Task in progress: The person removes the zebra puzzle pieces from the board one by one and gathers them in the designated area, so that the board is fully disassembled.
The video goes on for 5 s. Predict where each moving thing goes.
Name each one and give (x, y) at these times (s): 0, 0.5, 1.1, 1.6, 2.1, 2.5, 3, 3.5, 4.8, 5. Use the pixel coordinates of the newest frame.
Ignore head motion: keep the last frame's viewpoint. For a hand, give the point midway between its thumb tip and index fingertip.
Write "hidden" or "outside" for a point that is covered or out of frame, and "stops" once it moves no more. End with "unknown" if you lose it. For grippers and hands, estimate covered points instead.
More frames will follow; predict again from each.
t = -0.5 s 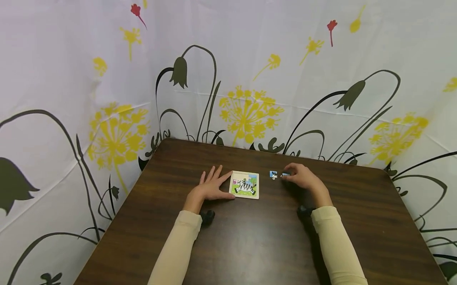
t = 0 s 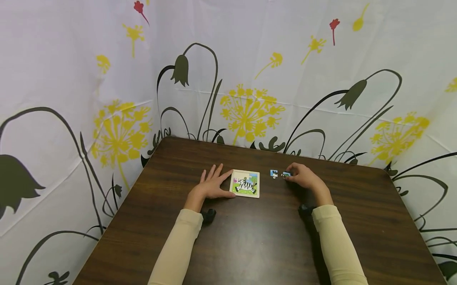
corner puzzle piece with sky and greenery: (253, 177) (253, 177) (253, 177) (253, 178) (252, 177) (251, 174) (251, 174) (262, 174) (300, 177) (299, 175)
right hand: (276, 174) (274, 172) (244, 178) (240, 180) (240, 180) (238, 176) (239, 176) (249, 173) (287, 176) (287, 175)

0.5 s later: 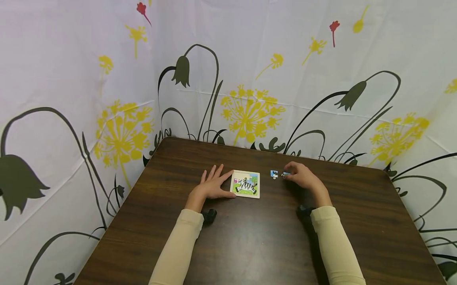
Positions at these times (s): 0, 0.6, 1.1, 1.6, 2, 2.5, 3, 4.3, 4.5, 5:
corner puzzle piece with sky and greenery: (253, 178) (253, 178) (254, 178) (252, 177) (251, 175) (252, 174) (262, 174) (300, 177) stops
right hand: (275, 173) (245, 179) (241, 180) (240, 180) (239, 177) (239, 177) (249, 174) (288, 176) stops

